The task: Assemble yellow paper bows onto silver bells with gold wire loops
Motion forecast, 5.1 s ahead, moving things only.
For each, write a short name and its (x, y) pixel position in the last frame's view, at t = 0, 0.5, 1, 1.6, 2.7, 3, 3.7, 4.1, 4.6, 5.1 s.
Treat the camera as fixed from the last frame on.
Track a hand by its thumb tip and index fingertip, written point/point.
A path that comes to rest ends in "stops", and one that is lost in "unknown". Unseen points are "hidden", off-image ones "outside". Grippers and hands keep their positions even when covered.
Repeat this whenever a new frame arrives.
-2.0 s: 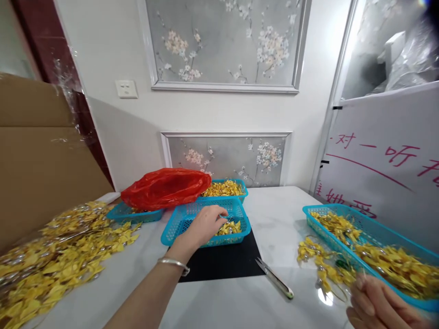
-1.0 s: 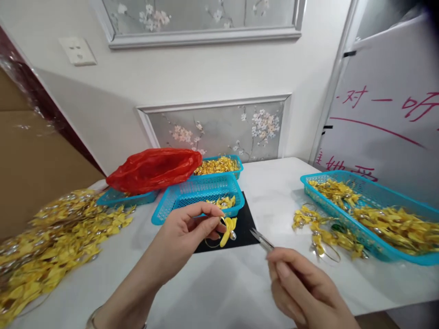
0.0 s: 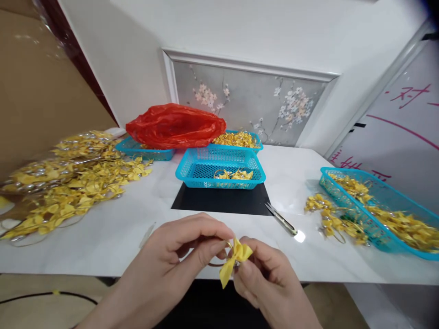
yellow bow with silver bell and gold loop: (235, 256) (211, 257) (216, 257) (216, 258) (214, 267) (216, 267) (219, 258) (221, 264) (223, 263) (216, 266)
left hand: (223, 241)/(237, 249) (213, 261)/(223, 248) (206, 255)/(214, 252) (203, 247)/(213, 250) (209, 250)/(218, 255) (219, 279)/(220, 266) (213, 260)/(219, 267) (210, 263)/(217, 287) (213, 266)/(221, 274) (203, 267)/(212, 279)
right hand: (240, 256)/(228, 265) (236, 265)/(222, 248) (231, 258)/(224, 254) (202, 270)/(206, 291) (219, 253)/(223, 273) (224, 257)/(222, 279) (228, 264)/(223, 274) (232, 261)/(227, 275) (225, 271)/(221, 275) (241, 281)/(234, 289)

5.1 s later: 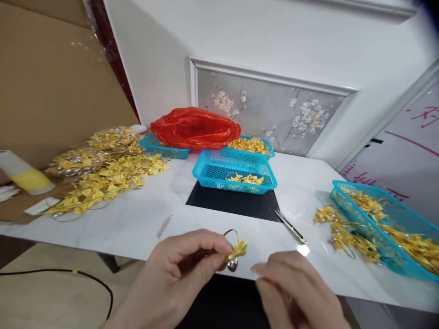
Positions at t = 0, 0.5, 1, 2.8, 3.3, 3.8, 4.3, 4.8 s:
left hand: (224, 252)/(233, 263) (234, 269)/(233, 255) (244, 248)/(244, 236) (225, 266)/(238, 256) (227, 265)/(239, 256) (224, 261)/(246, 258) (220, 265)/(242, 261) (217, 259)/(229, 251)
right hand: (258, 269)/(253, 274) (247, 252)/(247, 271) (247, 247)/(245, 266) unknown

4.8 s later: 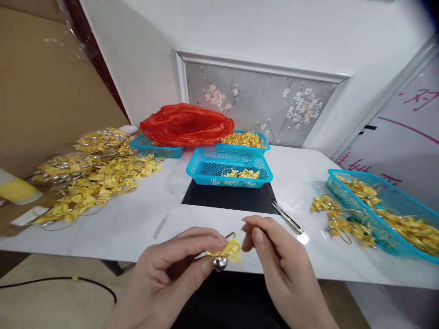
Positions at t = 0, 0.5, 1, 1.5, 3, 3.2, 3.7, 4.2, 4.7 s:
yellow bow with silver bell and gold loop: (225, 253) (214, 239) (210, 244) (210, 249) (200, 228) (202, 227) (207, 229) (208, 239) (207, 242)
left hand: (212, 258)/(223, 250) (213, 242)/(213, 231) (207, 251)/(209, 239) (211, 258)/(211, 249) (191, 234)/(196, 223) (192, 233)/(197, 221) (204, 226)/(203, 228) (207, 232)/(206, 239) (204, 234)/(206, 241)
right hand: (257, 233)/(244, 224) (244, 222)/(226, 215) (254, 227)/(247, 237) (265, 233)/(252, 239) (222, 233)/(208, 234) (225, 234)/(211, 234) (229, 236)/(213, 234) (237, 240)/(218, 242) (237, 242)/(216, 243)

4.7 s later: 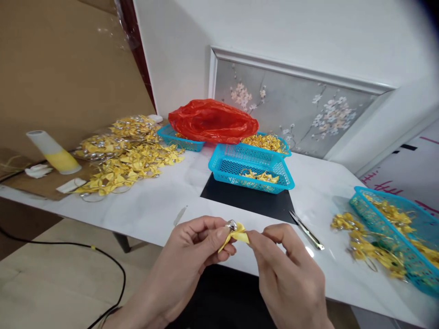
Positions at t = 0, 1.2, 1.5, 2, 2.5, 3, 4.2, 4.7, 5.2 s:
yellow bow with silver bell and gold loop: (235, 234) (235, 226) (237, 230) (238, 235) (238, 237) (238, 236) (238, 238) (241, 240) (247, 238)
left hand: (234, 226)/(235, 233) (235, 226)/(231, 229) (237, 224)/(237, 231) (237, 226)/(237, 237) (237, 231)/(236, 241) (237, 231)/(235, 243) (238, 234)/(237, 241) (240, 234)/(241, 236) (242, 242)/(241, 242)
right hand: (264, 239)/(245, 237) (263, 237)/(247, 227) (266, 240)/(245, 231) (260, 237)/(245, 243) (256, 240)/(239, 245) (256, 242)/(236, 238) (253, 244)/(237, 242) (254, 244)/(241, 244) (259, 245)/(248, 248)

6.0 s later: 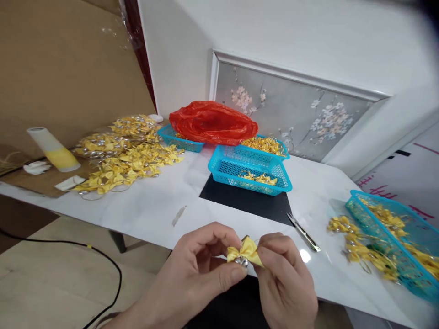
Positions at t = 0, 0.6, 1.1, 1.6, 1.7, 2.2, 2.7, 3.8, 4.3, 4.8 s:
yellow bow with silver bell and gold loop: (245, 255) (233, 237) (211, 212) (229, 230) (232, 232) (233, 231) (232, 231) (228, 234) (226, 226) (231, 232)
left hand: (248, 268)/(243, 254) (237, 244)/(244, 239) (213, 217)/(216, 211) (229, 238)/(225, 229) (230, 239)/(226, 232) (231, 238)/(228, 229) (231, 238)/(225, 230) (227, 238)/(226, 242) (215, 237)/(225, 241) (209, 250)/(229, 250)
right hand: (261, 251)/(249, 263) (252, 247)/(237, 249) (368, 322)/(334, 314) (278, 273)/(265, 277) (259, 259)/(249, 264) (251, 258)/(242, 271) (255, 253)/(243, 257) (257, 243)/(243, 257) (242, 250)/(231, 250) unknown

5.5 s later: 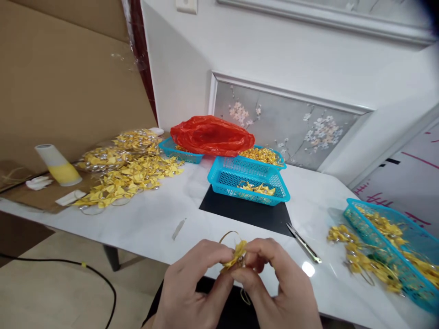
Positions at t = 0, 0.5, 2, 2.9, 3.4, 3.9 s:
yellow bow with silver bell and gold loop: (237, 256) (243, 267) (244, 267) (243, 264) (250, 278) (245, 272)
left hand: (228, 265)/(236, 263) (239, 272)/(243, 270) (241, 267)/(240, 268) (245, 267)/(243, 249) (244, 276)/(252, 266) (250, 280)/(250, 264)
right hand: (242, 264)/(244, 258) (248, 250)/(241, 257) (252, 249)/(255, 254) (273, 221)/(272, 224) (292, 220)/(297, 227) (313, 219)/(316, 225)

